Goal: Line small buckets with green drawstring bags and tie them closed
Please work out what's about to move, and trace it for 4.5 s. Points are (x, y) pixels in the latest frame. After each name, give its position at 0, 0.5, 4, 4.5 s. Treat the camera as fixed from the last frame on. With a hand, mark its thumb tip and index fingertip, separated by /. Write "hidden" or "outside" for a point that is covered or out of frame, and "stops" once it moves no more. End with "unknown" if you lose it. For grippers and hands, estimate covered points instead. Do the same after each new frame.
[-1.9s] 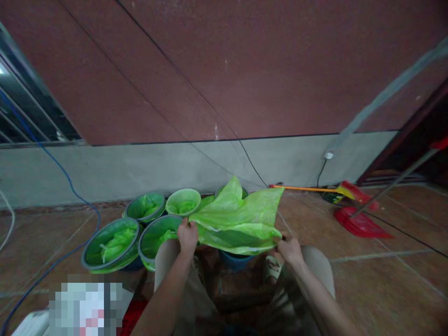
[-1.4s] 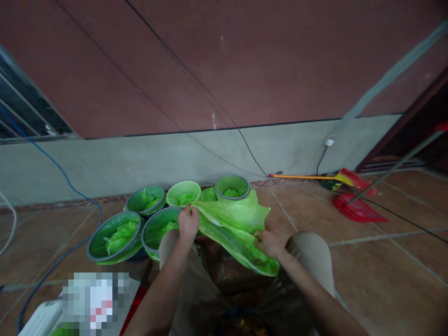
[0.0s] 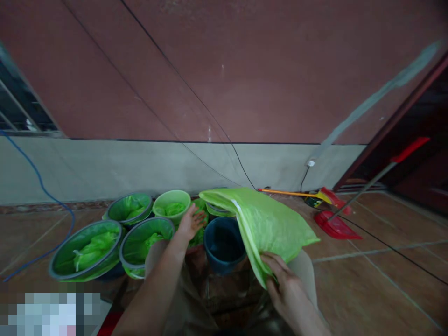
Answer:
green plastic bag: (270, 229) (282, 247) (267, 276) (256, 261)
left hand: (198, 206)/(204, 211) (241, 218)/(248, 219) (218, 262)/(216, 262) (207, 261)/(205, 246)
right hand: (273, 280)/(257, 258) (247, 300)/(229, 278) unknown

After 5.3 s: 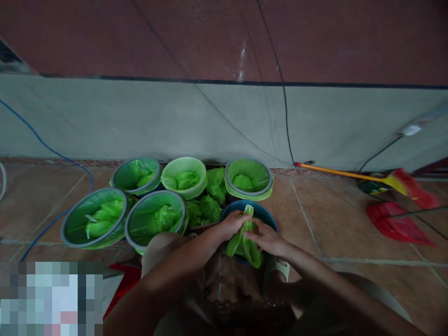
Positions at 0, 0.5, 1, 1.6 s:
green plastic bag: (245, 239) (255, 239) (265, 239) (255, 248)
left hand: (251, 218)/(250, 219) (231, 220)/(237, 219) (242, 218)/(249, 211) unknown
right hand: (246, 234)/(244, 225) (278, 242)/(271, 239) (265, 221)/(266, 229) (275, 223)/(272, 218)

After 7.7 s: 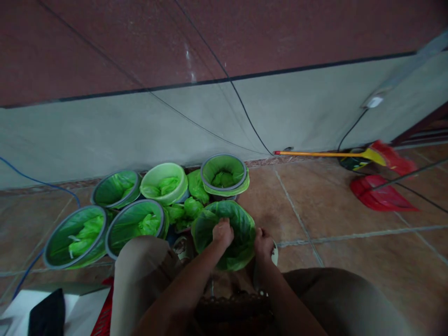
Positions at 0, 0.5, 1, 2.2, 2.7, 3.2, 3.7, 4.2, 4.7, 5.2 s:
green plastic bag: (224, 237) (223, 238) (225, 238) (228, 233) (228, 236) (227, 235) (227, 237) (227, 236) (228, 236) (230, 229)
dark blue bucket: (224, 239) (224, 239) (224, 239) (227, 234) (228, 237) (227, 237) (227, 237) (227, 237) (228, 237) (230, 230)
left hand: (234, 232)/(232, 226) (237, 218)/(236, 218) (229, 214)/(229, 216) (217, 202)/(217, 201) (209, 212)/(212, 203) (221, 198)/(220, 201) (219, 205)/(224, 199) (224, 200)/(220, 195) (220, 205)/(221, 199) (218, 194)/(216, 197)

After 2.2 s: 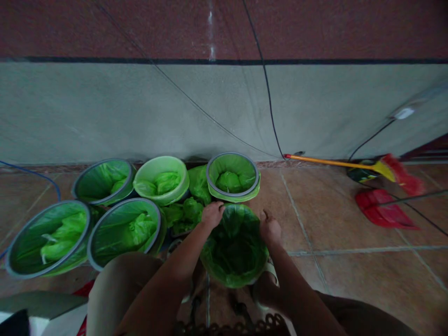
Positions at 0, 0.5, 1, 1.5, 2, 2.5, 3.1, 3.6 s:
left hand: (223, 208)/(222, 206) (214, 219)/(217, 209) (228, 204)/(226, 206) (225, 212)/(231, 205) (233, 208)/(227, 201) (227, 212)/(228, 204) (226, 200)/(221, 202) (220, 211)/(223, 206)
right hand: (263, 215)/(262, 213) (256, 226)/(254, 217) (247, 205)/(244, 208) (245, 214)/(240, 208) (242, 210)/(244, 204) (245, 213)/(243, 211) (265, 215)/(268, 214) (251, 215)/(249, 211)

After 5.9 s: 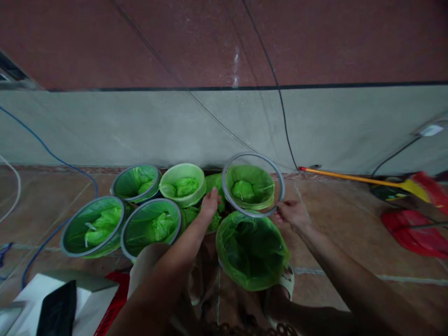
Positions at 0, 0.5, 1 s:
gray plastic bucket rim ring: (253, 185) (254, 244) (251, 244)
left hand: (215, 190)/(221, 196) (227, 229)/(224, 232) (225, 235)/(223, 234)
right hand: (276, 204)/(275, 208) (286, 249)/(288, 255) (283, 249)/(285, 250)

